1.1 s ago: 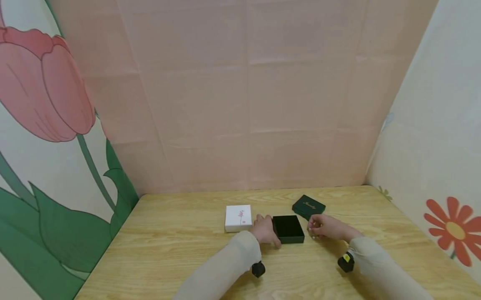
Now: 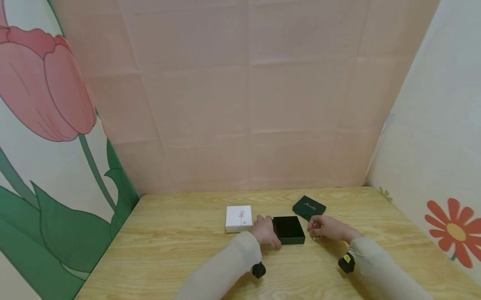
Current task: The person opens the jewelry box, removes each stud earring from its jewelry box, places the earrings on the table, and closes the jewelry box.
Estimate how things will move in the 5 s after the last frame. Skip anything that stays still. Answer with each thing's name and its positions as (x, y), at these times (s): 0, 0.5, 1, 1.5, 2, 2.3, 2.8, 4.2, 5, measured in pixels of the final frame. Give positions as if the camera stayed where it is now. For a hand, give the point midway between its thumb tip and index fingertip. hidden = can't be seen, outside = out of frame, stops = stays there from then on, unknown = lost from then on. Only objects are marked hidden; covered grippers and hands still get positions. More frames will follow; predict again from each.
dark green jewelry box base: (289, 230) (289, 230) (289, 230) (289, 230) (287, 229) (280, 219) (251, 207) (251, 214) (254, 214)
dark green jewelry box lid: (309, 208) (309, 208) (309, 208) (309, 208) (309, 208) (309, 208) (309, 208) (308, 209) (297, 199)
left hand: (286, 237) (286, 237) (287, 237) (287, 231) (287, 231) (280, 220) (249, 208) (248, 215) (250, 214)
right hand: (318, 232) (318, 231) (317, 224) (315, 225) (315, 225) (315, 224) (313, 222) (313, 195) (302, 197)

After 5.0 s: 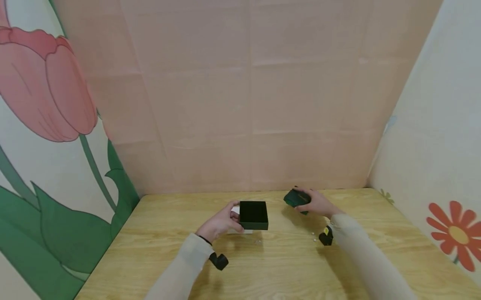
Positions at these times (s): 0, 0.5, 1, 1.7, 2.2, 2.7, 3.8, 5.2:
dark green jewelry box base: (254, 215) (258, 216) (259, 218) (258, 218) (259, 219) (265, 215) (276, 217) (276, 221)
dark green jewelry box lid: (298, 200) (263, 193) (259, 206) (258, 209) (259, 210) (265, 206) (276, 210) (276, 215)
left hand: (251, 216) (256, 215) (257, 215) (256, 214) (258, 215) (262, 211) (280, 214) (283, 218)
right hand: (303, 198) (269, 197) (264, 209) (263, 213) (263, 214) (271, 210) (281, 212) unknown

